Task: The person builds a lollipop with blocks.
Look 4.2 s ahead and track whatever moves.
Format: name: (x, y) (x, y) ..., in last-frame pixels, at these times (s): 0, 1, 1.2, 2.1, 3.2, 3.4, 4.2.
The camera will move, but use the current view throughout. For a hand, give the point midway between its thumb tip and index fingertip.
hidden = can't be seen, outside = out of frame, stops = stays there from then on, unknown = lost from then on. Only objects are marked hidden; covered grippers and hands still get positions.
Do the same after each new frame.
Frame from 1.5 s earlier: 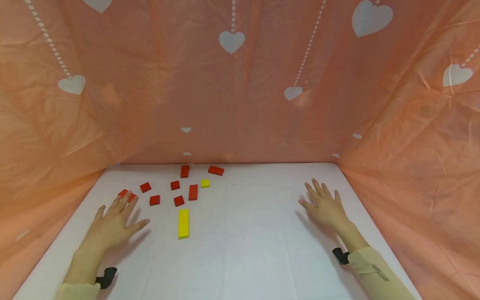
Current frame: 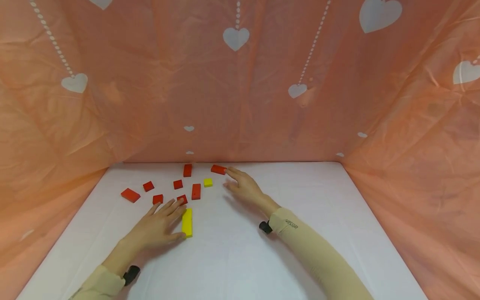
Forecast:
long yellow block: (187, 223) (187, 223) (186, 223) (210, 209) (243, 227) stops
small yellow square block: (209, 182) (207, 183) (208, 183) (223, 176) (249, 205) (248, 208) (244, 208)
left hand: (182, 222) (185, 224) (184, 224) (207, 213) (241, 228) (241, 229) (240, 237)
right hand: (222, 177) (204, 185) (204, 185) (220, 179) (248, 205) (246, 208) (243, 207)

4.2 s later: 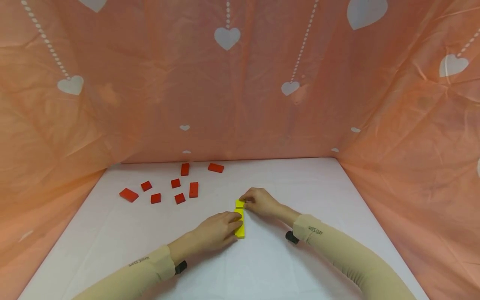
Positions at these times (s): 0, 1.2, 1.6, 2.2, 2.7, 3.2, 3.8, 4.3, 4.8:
red rectangular block: (193, 190) (193, 190) (193, 190) (193, 190) (193, 189) (194, 189) (195, 187) (208, 184) (228, 188)
left hand: (237, 232) (237, 233) (234, 225) (204, 187) (192, 189) (192, 191) (191, 190) (203, 187) (223, 192)
right hand: (240, 203) (238, 205) (238, 201) (238, 205) (236, 216) stops

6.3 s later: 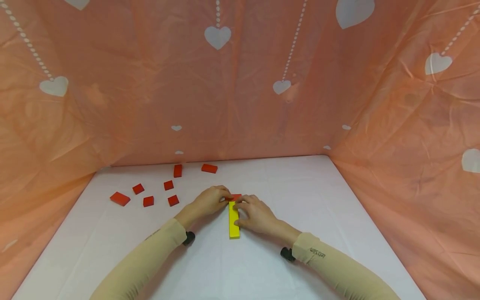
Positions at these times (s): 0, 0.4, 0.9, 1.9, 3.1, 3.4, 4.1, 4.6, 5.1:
small red square block: (173, 200) (173, 200) (173, 200) (174, 200) (183, 193) (196, 188) (220, 187) (229, 190) (229, 190)
left hand: (228, 202) (228, 202) (225, 199) (173, 194) (181, 194) (194, 189) (219, 189) (227, 190) (228, 191)

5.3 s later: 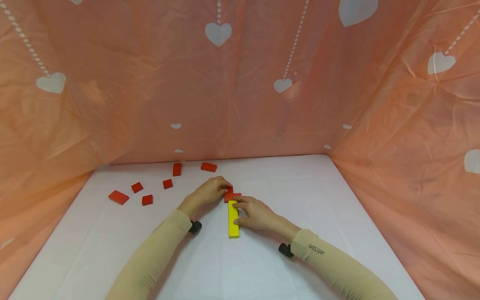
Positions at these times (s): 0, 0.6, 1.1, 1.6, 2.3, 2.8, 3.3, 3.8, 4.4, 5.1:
small red square block: (168, 184) (168, 184) (168, 184) (168, 184) (168, 184) (176, 181) (194, 174) (217, 175) (239, 183) (238, 189)
left hand: (228, 190) (220, 183) (182, 176) (164, 182) (164, 185) (171, 181) (190, 176) (213, 177) (235, 185) (236, 186)

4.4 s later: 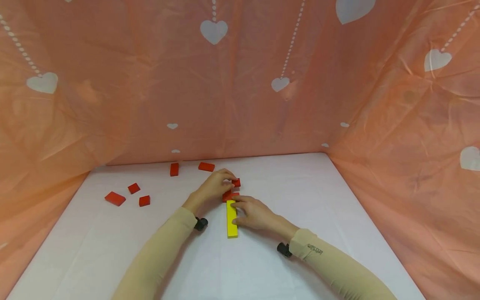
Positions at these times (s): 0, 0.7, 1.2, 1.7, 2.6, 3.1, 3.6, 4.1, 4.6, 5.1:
red rectangular block: (175, 169) (175, 169) (175, 169) (175, 169) (175, 169) (175, 169) (173, 170) (176, 173) (186, 175) (205, 179)
left hand: (232, 184) (234, 185) (234, 188) (233, 190) (212, 173) (180, 168) (173, 170) (175, 173) (184, 175) (204, 182)

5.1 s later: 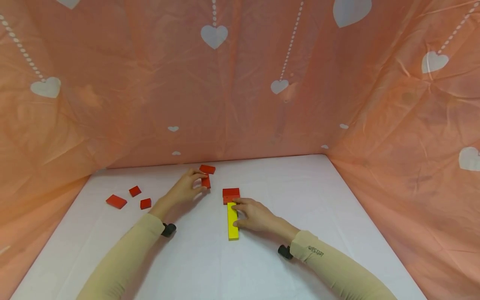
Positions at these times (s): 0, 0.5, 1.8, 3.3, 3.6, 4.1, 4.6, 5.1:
red rectangular block: (205, 182) (217, 189) stops
red rectangular block: (207, 169) (207, 169) (207, 169) (209, 170) (210, 170) (209, 171) (212, 171) (229, 172)
left hand: (204, 184) (215, 190) (217, 193) (207, 173) (208, 175) (207, 174) (210, 174) (227, 175)

